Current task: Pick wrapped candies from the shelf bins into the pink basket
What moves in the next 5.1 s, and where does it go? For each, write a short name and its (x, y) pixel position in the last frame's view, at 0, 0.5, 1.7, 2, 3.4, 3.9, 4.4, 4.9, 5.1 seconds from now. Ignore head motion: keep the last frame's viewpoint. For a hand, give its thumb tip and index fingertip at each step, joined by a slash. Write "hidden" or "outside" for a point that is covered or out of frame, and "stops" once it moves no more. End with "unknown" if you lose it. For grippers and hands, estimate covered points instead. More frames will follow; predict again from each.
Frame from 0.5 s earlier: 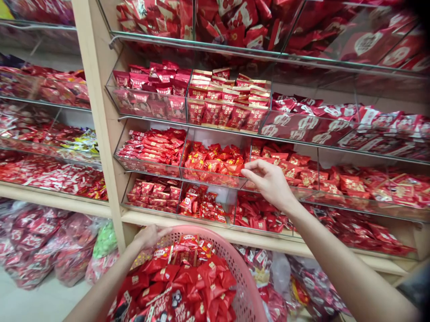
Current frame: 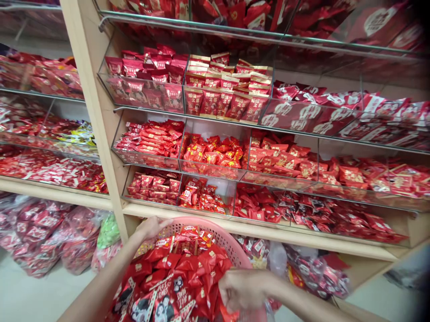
pink plastic basket: (183, 277) (185, 269) (186, 277) (185, 279) (187, 265) stops
red and yellow wrapped candy: hidden hidden (212, 211) (206, 318) hidden hidden hidden hidden hidden
right hand: (235, 309)/(233, 317) (232, 298)/(235, 302) (218, 203)/(219, 210) (212, 311)/(214, 319) (202, 151)/(200, 153) (193, 153)/(197, 153) (200, 151)/(200, 156) (200, 149)/(200, 155) (202, 148)/(201, 154)

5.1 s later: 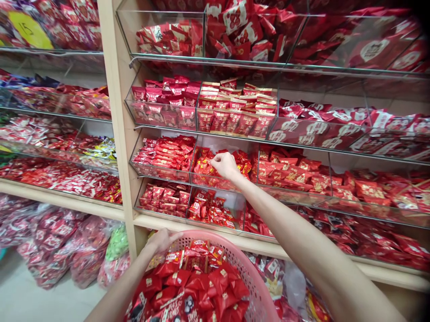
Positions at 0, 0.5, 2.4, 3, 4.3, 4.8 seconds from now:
pink plastic basket: (198, 286) hidden hidden (199, 288) (198, 300) (198, 286)
red and yellow wrapped candy: hidden hidden hidden (226, 171) outside hidden
right hand: (213, 161)/(211, 167) (214, 163)/(215, 165) (228, 175)/(229, 176) (228, 172)/(230, 169) outside (218, 212)/(216, 214)

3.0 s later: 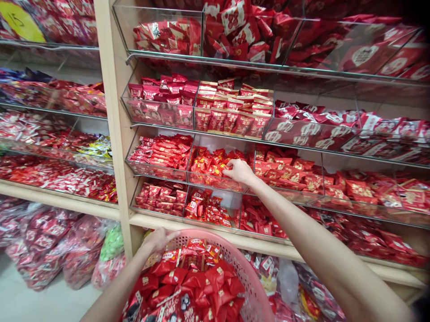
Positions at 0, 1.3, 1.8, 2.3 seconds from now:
pink plastic basket: (195, 286) (194, 298) (195, 284) (195, 285)
red and yellow wrapped candy: (222, 170) outside hidden hidden
right hand: (225, 171)/(227, 169) outside (214, 211)/(212, 212) (217, 175)/(217, 165)

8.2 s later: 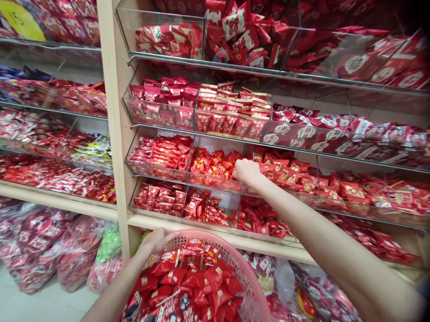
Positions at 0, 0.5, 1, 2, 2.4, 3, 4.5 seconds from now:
pink plastic basket: (192, 286) (192, 288) (191, 290) (189, 294) (192, 289) (194, 289) (192, 299)
red and yellow wrapped candy: hidden (241, 168) (229, 241) hidden hidden hidden hidden
right hand: (235, 173)/(236, 169) (241, 160)/(244, 162) (235, 227)/(238, 236) (199, 310)/(213, 298) (230, 170)/(233, 172) (237, 164)/(237, 169) unknown

